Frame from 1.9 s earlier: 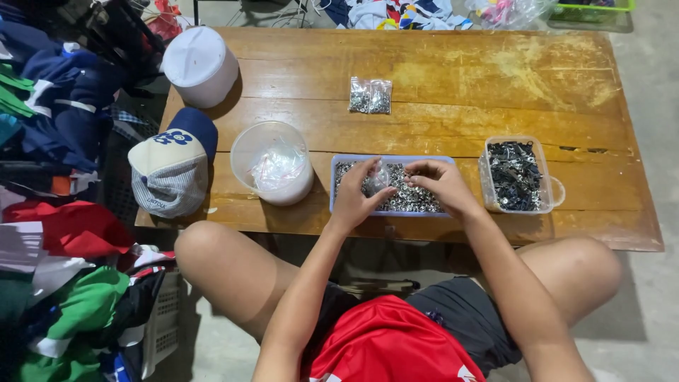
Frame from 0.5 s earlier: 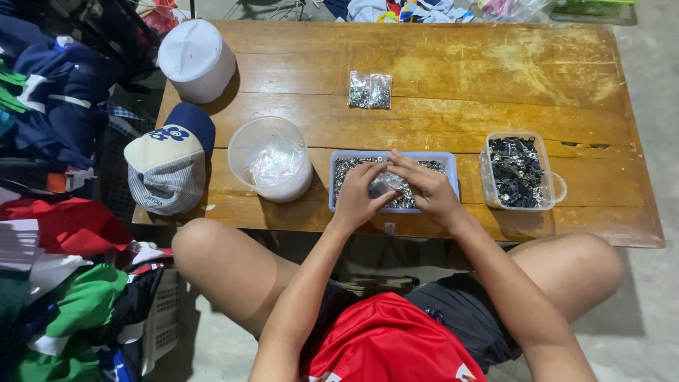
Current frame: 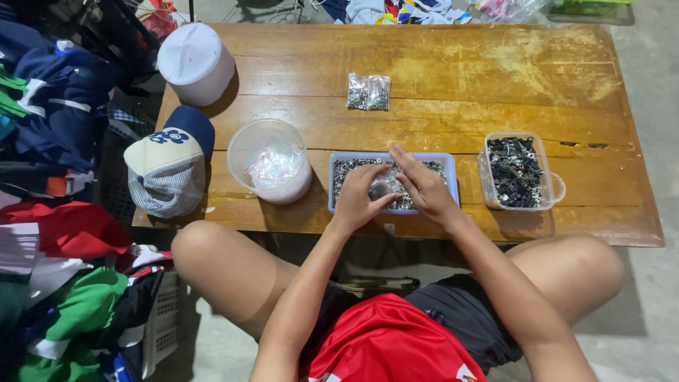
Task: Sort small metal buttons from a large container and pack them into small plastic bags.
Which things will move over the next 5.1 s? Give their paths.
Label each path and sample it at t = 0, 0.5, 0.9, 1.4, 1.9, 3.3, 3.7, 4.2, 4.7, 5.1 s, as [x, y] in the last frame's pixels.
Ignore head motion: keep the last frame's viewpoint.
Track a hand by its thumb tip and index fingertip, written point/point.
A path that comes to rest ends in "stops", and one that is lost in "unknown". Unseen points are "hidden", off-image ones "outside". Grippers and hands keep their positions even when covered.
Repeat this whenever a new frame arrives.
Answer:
small clear zip bag with metal buttons: [384, 186] [381, 188] [390, 178] [391, 172] [363, 170] [381, 176] [386, 178] [385, 182] stops
left hand: [400, 196]/[392, 165] [401, 194]/[379, 179] [395, 185]/[389, 177] [395, 183]/[389, 179] [368, 170]/[359, 171] [395, 185]/[384, 157] [398, 188]/[389, 160] stops
right hand: [397, 175]/[387, 151] [384, 195]/[380, 192] [388, 187]/[389, 169] [391, 195]/[389, 183] [391, 193]/[393, 169] [401, 178]/[395, 173] [405, 171]/[399, 167] [401, 179]/[389, 176] [403, 179]/[387, 176] [400, 183]/[383, 180]

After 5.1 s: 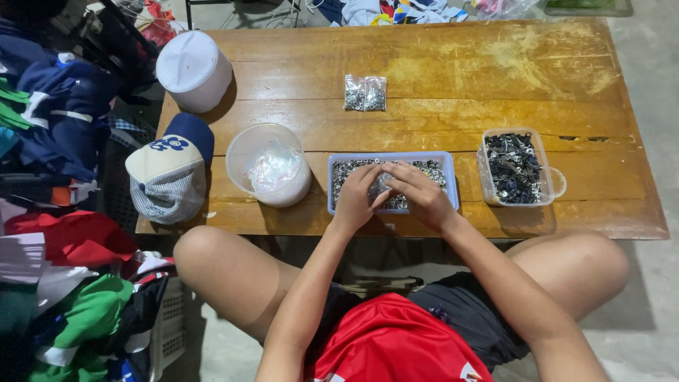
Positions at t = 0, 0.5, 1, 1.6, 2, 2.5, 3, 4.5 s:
small clear zip bag with metal buttons: [381, 185] [380, 180] [393, 180] [389, 174] [369, 173] [369, 171] [355, 174] [382, 180]
left hand: [392, 191]/[385, 165] [393, 188]/[384, 166] [401, 192]/[373, 155] [396, 184]/[390, 176] [380, 175]/[378, 164] [374, 178]/[373, 167] [343, 167]/[366, 151] [398, 191]/[385, 167]
right hand: [396, 183]/[379, 180] [402, 178]/[396, 155] [389, 193]/[386, 165] [388, 188]/[389, 162] [398, 188]/[394, 162] [403, 188]/[397, 180] [402, 178]/[399, 172] [418, 174]/[407, 154]

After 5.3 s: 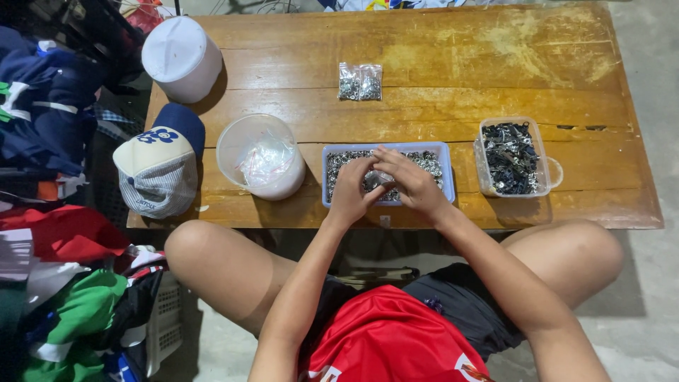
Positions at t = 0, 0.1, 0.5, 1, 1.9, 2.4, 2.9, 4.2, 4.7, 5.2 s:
small clear zip bag with metal buttons: [377, 180] [376, 180] [365, 173] [376, 169] [357, 147] [351, 156] [374, 170] [368, 173] [379, 168] [382, 160]
left hand: [393, 186]/[382, 161] [392, 185]/[382, 161] [388, 177]/[366, 172] [386, 178]/[365, 160] [365, 162]/[355, 154] [359, 161]/[353, 154] [387, 175]/[382, 150] [388, 179]/[366, 169] [384, 177]/[369, 159] [387, 175]/[377, 175]
right hand: [389, 172]/[369, 165] [387, 173]/[369, 165] [401, 171]/[389, 144] [379, 191]/[375, 168] [403, 172]/[398, 156] [405, 168]/[399, 166] [406, 160]/[398, 151] [391, 187]/[384, 164] [375, 192]/[376, 180] [390, 181]/[386, 170]

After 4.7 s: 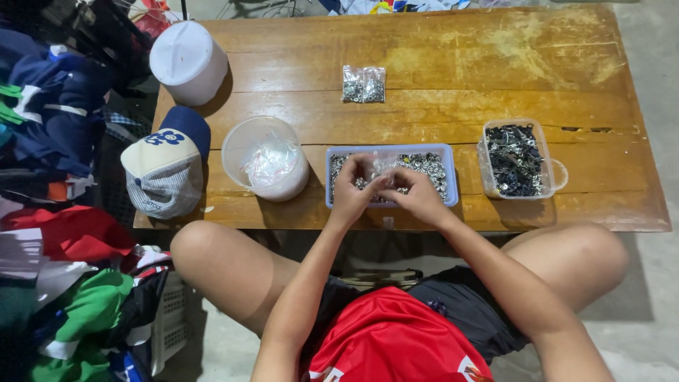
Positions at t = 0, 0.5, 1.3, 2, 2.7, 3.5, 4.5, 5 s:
small clear zip bag with metal buttons: [382, 170] [385, 161] [388, 163] [423, 98] [398, 86] [386, 81] [399, 78] [396, 76]
left hand: [387, 178]/[372, 160] [390, 177]/[380, 177] [393, 181]/[385, 177] [391, 178]/[388, 168] [385, 171]/[383, 164] stops
right hand: [378, 193]/[379, 181] [393, 182]/[389, 172] [395, 177]/[394, 167] [425, 115]/[428, 110] [403, 92]/[400, 88] [376, 80]/[384, 59] [368, 94]/[368, 76] [364, 83]/[364, 75]

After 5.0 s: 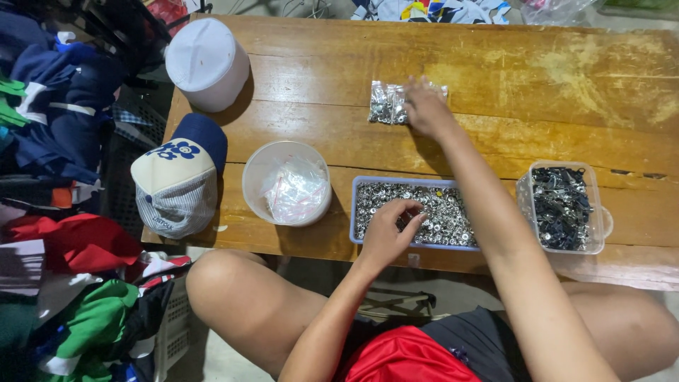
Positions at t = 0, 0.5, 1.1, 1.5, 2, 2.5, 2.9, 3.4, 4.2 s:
left hand: [424, 216]/[423, 208] [425, 218]/[424, 210] [427, 219]/[425, 211] [426, 218]/[425, 211] [428, 220]/[429, 215] [384, 148]/[381, 140] [310, 191]/[299, 168] [298, 179]/[299, 161] [413, 220]/[404, 190]
right hand: [400, 104]/[400, 94] [422, 125]/[421, 100] [405, 126]/[406, 99] [404, 122]/[404, 100] [450, 113]/[455, 77] [480, 225]/[470, 196] [455, 229]/[445, 212] [457, 238]/[448, 222] [442, 247]/[434, 214]

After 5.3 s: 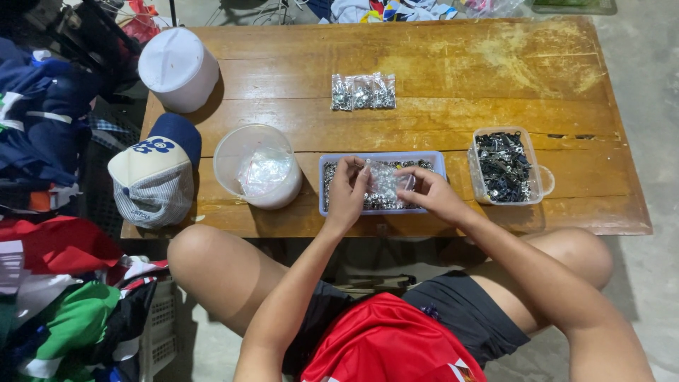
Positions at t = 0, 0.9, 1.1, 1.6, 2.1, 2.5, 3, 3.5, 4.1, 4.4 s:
small empty clear zip bag: [383, 183] [380, 180] [380, 182] [386, 192] [379, 188] [376, 185] [372, 173] [368, 181] [376, 173] [378, 179]
left hand: [366, 168]/[365, 164] [355, 176]/[357, 147] [350, 176]/[364, 149] [397, 208]/[397, 171] [390, 191]/[385, 181] [383, 186]/[382, 178] [445, 243]/[457, 213] [628, 377]/[614, 370] [509, 300]/[517, 283] [380, 195]/[380, 153]
right hand: [397, 198]/[393, 176] [401, 184]/[400, 183] [399, 187]/[398, 189] [397, 189]/[397, 194] [399, 183]/[401, 176] [385, 191]/[384, 183] [387, 177]/[391, 175] [383, 188]/[386, 188] [392, 177]/[396, 178] [386, 179]/[388, 179]

